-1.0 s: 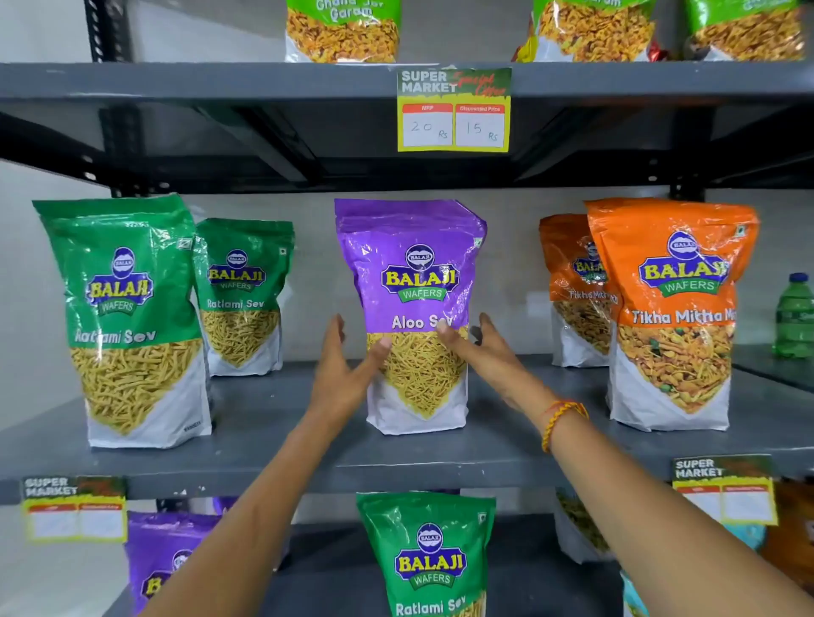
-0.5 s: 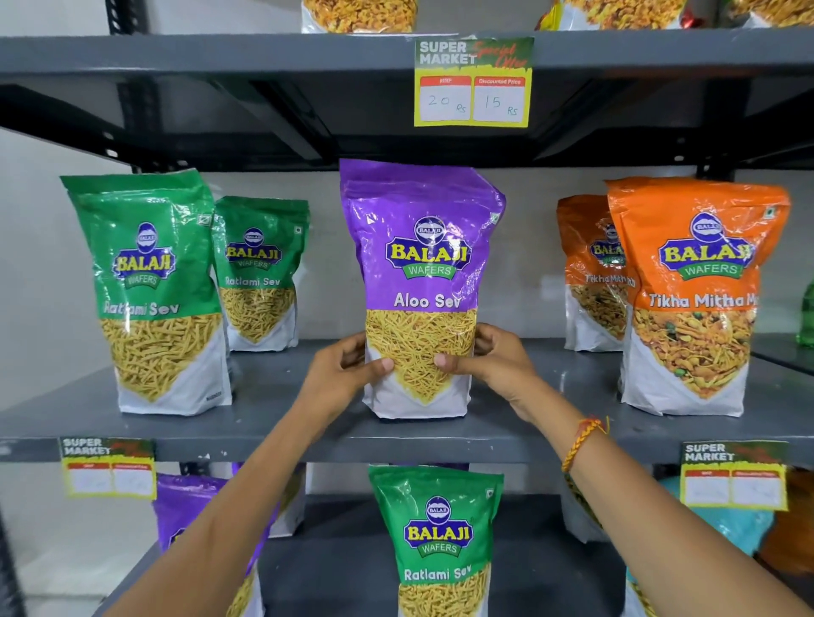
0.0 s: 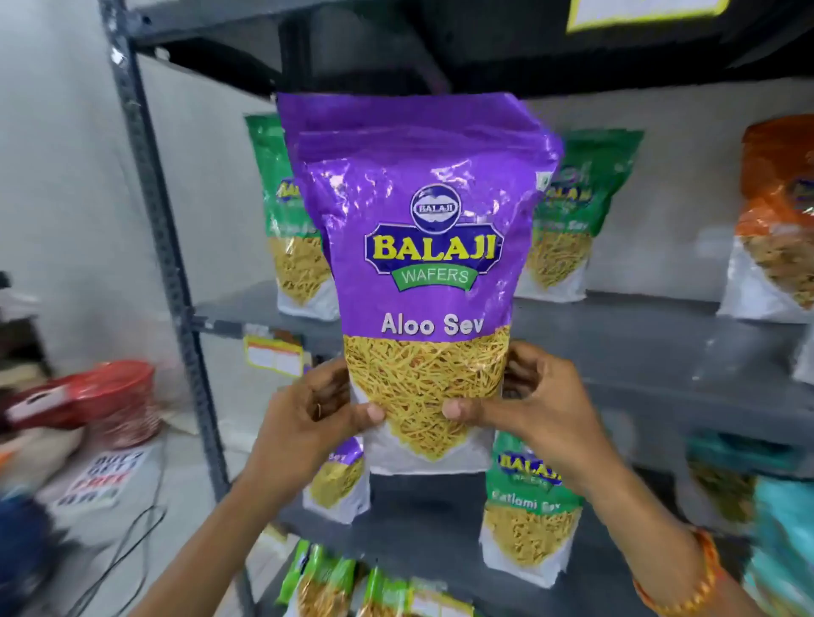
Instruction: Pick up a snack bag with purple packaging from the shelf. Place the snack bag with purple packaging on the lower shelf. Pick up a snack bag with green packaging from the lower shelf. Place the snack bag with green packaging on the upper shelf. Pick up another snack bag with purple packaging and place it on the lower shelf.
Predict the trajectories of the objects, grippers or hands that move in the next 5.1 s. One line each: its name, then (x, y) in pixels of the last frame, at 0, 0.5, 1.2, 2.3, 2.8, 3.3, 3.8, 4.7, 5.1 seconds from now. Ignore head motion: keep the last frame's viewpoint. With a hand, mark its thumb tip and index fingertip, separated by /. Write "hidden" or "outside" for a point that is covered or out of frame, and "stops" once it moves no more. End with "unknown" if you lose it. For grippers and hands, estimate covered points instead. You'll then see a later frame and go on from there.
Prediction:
purple Balaji Aloo Sev snack bag: (424, 286) (388, 510) (405, 463) (417, 456) stops
green Balaji Ratlami Sev snack bag: (532, 496) (532, 496) (532, 496) (566, 517) (599, 352) (562, 223) (557, 228) (567, 240) (567, 240)
left hand: (392, 428)/(390, 373) (372, 616)/(365, 556) (392, 525)/(380, 480) (532, 577)/(524, 561) (558, 462)/(543, 413) (524, 292)/(524, 270) (541, 302)/(527, 288) (452, 373)/(446, 354) (378, 541)/(369, 516)
right hand: (452, 424)/(459, 362) (416, 613)/(424, 549) (405, 523)/(429, 479) (590, 608)/(598, 574) (637, 478)/(662, 444) (586, 294)/(602, 273) (568, 300)/(579, 287) (510, 356)/(519, 339) (420, 519)/(444, 484)

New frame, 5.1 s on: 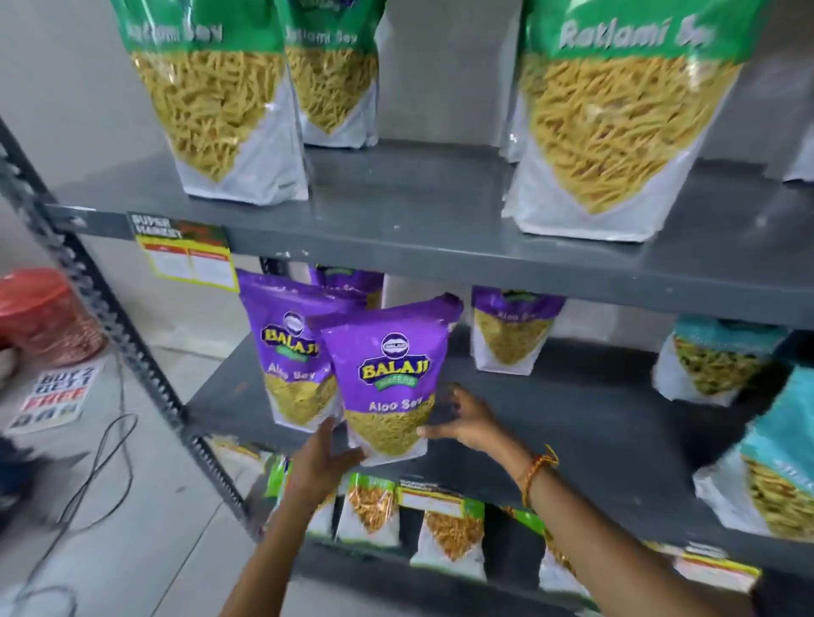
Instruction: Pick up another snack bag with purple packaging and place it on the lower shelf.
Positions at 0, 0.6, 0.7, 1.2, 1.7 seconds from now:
purple Balaji Aloo Sev snack bag: (389, 382) (506, 375) (530, 376) (538, 382) (537, 399)
left hand: (364, 459)/(350, 432) (482, 430)/(465, 399) (499, 429)/(483, 400) (510, 430)/(488, 406) (503, 445)/(486, 418)
right hand: (410, 435)/(430, 391) (516, 437)/(521, 408) (525, 432)/(537, 407) (529, 439)/(538, 416) (525, 454)/(537, 431)

